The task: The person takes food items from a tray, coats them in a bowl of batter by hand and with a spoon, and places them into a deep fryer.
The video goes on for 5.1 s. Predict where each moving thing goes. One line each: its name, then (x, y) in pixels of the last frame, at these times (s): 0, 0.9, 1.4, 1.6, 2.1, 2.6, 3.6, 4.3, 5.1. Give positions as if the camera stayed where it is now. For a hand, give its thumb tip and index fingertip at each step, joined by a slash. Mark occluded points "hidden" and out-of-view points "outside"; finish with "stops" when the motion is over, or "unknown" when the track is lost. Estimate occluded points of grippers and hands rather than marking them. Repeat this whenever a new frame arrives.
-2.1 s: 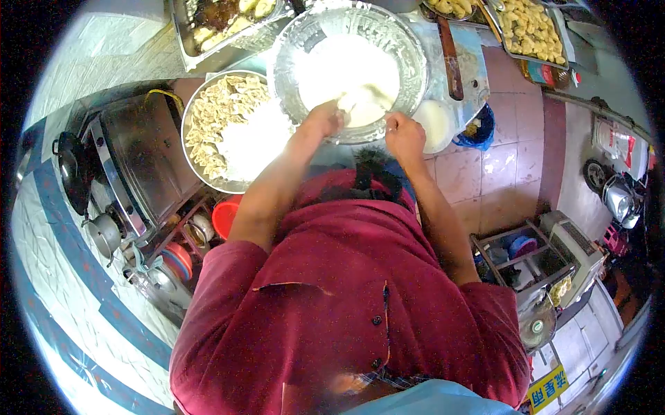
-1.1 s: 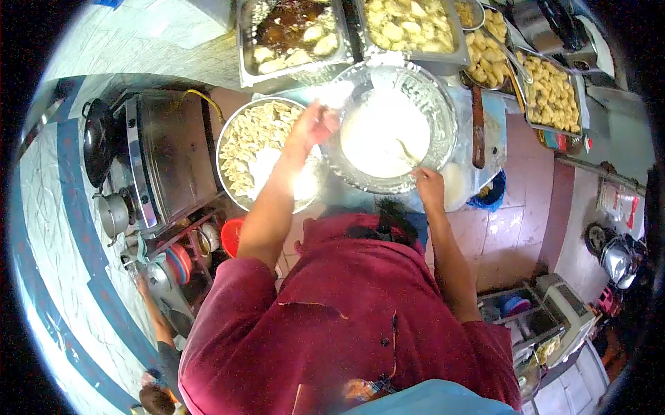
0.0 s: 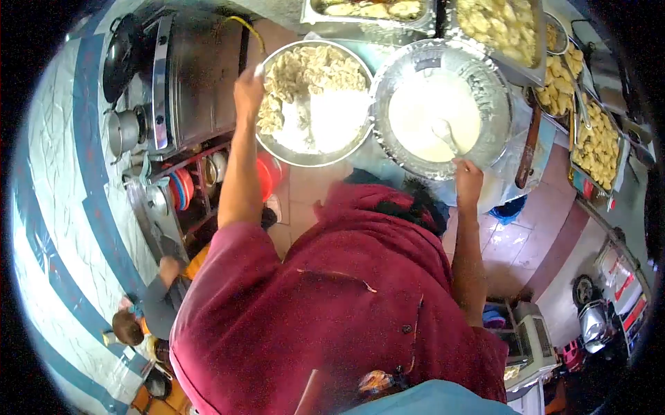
metal spoon: (450, 141) (452, 153) (463, 154) (470, 157) (469, 155) (466, 156) (474, 148) (465, 159) (471, 144)
pale food slice: hidden (281, 109) (403, 124) (427, 131) (423, 134) (429, 133) (414, 72) outside hidden
left hand: (261, 68)/(259, 68) (288, 123)/(280, 110) (390, 125)/(397, 117) (420, 134)/(422, 121) (423, 135)/(423, 131) (423, 126)/(423, 130) (397, 69)/(401, 73) outside (491, 212)/(496, 209)
right hand: (461, 162)/(455, 162) (458, 172)/(453, 169) (466, 174)/(463, 173) (471, 179)/(468, 179) (467, 176)/(466, 177) (466, 178)/(465, 180) (481, 164)/(475, 162) (468, 185)/(463, 188) (486, 168)/(479, 166)

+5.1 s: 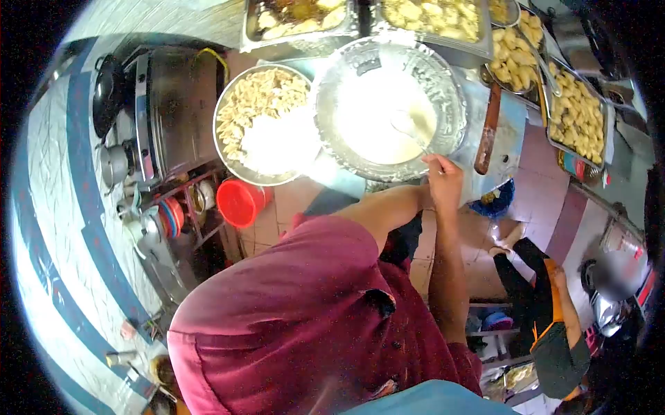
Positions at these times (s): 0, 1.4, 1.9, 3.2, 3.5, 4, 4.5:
metal spoon: (414, 136) (403, 150) (412, 150) (422, 150) (399, 158) (403, 140) (414, 153)
pale food slice: hidden hidden (298, 134) (383, 140) (380, 140) (381, 136) (284, 15)
left hand: (457, 207)/(463, 203) (238, 163)/(241, 158) (292, 141)/(301, 130) (375, 135)/(381, 134) (374, 130)/(380, 127) (371, 131)/(376, 130) (276, 14)/(281, 12)
right hand: (434, 159)/(426, 158) (412, 171)/(410, 171) (420, 171)/(420, 168) (422, 174)/(423, 175) (409, 177)/(408, 177) (409, 161)/(405, 157) (421, 175)/(415, 173)

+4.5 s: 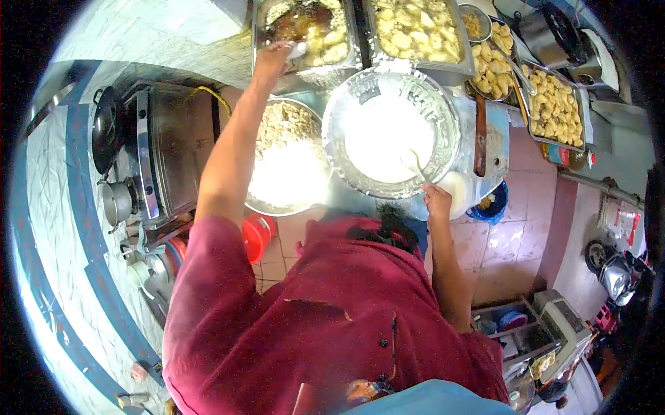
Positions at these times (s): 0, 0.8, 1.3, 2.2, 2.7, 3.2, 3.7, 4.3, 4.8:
metal spoon: (419, 168) (410, 166) (413, 171) (419, 165) (431, 168) (419, 169) (415, 169) (420, 152) (410, 168)
pale food slice: hidden hidden hidden (306, 126) (388, 157) (385, 159) (387, 159) (388, 148) (316, 19)
left hand: (290, 48)/(293, 47) (277, 118)/(268, 109) (280, 115)/(272, 108) (302, 130)/(302, 119) (387, 165)/(385, 151) (383, 153)/(380, 155) (381, 152)/(384, 153) (376, 145)/(381, 145) (310, 14)/(310, 20)
right hand: (428, 187)/(422, 186) (422, 186)/(417, 187) (425, 191)/(420, 192) (428, 183)/(424, 185) (432, 186)/(433, 189) (428, 187)/(426, 186) (424, 186)/(423, 185) (427, 167)/(422, 166) (423, 186)/(418, 186)

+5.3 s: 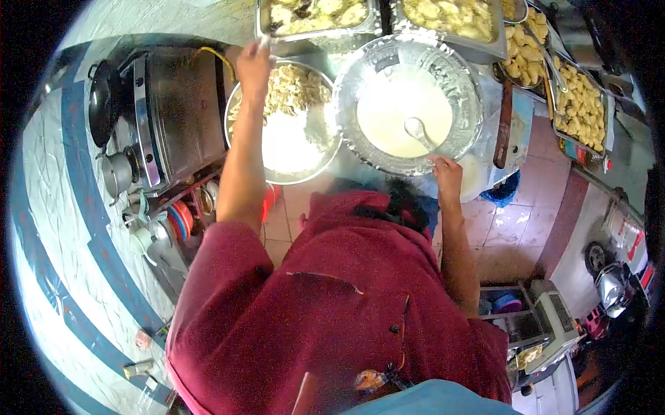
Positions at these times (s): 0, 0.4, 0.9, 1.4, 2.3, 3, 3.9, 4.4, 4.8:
metal spoon: (424, 139) (419, 143) (420, 148) (439, 146) (428, 148) (413, 159) (433, 149) (424, 146) (425, 150)
pale food slice: hidden hidden (283, 115) (371, 122) (398, 133) (405, 133) outside hidden hidden
left hand: (268, 40)/(270, 39) (282, 117)/(274, 107) (286, 115)/(287, 118) (365, 133)/(364, 118) (394, 124)/(394, 128) (399, 128)/(398, 132) outside (264, 56)/(265, 54) (317, 101)/(314, 87)
right hand: (437, 158)/(430, 159) (431, 162)/(426, 162) (431, 170)/(425, 170) (446, 169)/(444, 170) (436, 165)/(435, 165) (426, 172)/(423, 169) (443, 170)/(437, 170) (436, 168)/(430, 168) (438, 170)/(431, 169)

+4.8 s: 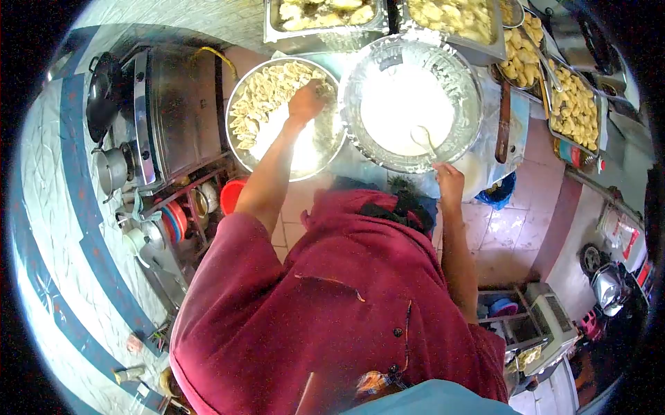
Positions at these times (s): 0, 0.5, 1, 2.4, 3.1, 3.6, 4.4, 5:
metal spoon: (428, 146) (428, 149) (431, 145) (440, 140) (452, 140) (445, 141) (448, 133) (448, 134)
pale food slice: hidden hidden (305, 107) (304, 125) (404, 123) (403, 130) (403, 127) (387, 86)
left hand: (322, 96)/(320, 83) (330, 107)/(326, 100) (315, 115)/(304, 102) (303, 129)/(304, 126) (399, 129)/(400, 123) (401, 127)/(399, 126) (391, 120)/(390, 125) (369, 81)/(371, 87)
right hand: (441, 166)/(434, 165) (438, 169)/(432, 169) (442, 165)/(435, 165) (445, 159)/(446, 164) (454, 158)/(454, 162) (447, 160)/(445, 164) (446, 156)/(445, 158) (455, 152)/(451, 149)

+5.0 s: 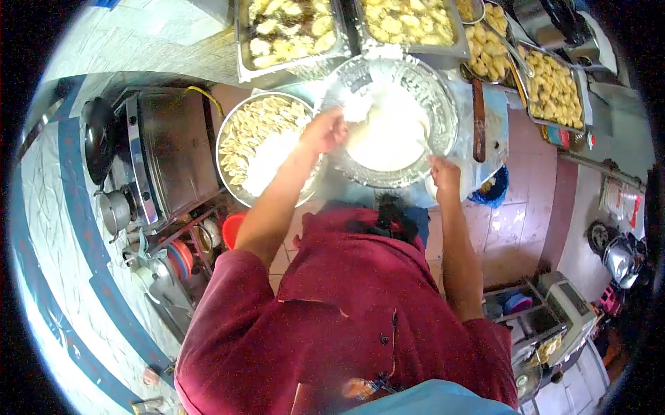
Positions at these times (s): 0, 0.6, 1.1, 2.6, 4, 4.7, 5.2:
metal spoon: (424, 143) (419, 153) (404, 152) (422, 156) (424, 143) (412, 153) (417, 152)
pale food slice: hidden hidden hidden (385, 148) (383, 139) (294, 33) hidden
left hand: (339, 107)/(342, 111) (250, 44)/(248, 43) (281, 132)/(274, 122) (383, 155)/(381, 143) (372, 139)/(371, 142) (282, 34)/(284, 37) (251, 20)/(253, 17)
right hand: (433, 160)/(429, 158) (430, 173)/(423, 171) (415, 168)/(410, 169) (427, 172)/(425, 174) (429, 167)/(427, 165) (423, 174)/(418, 175) (428, 173)/(423, 174)

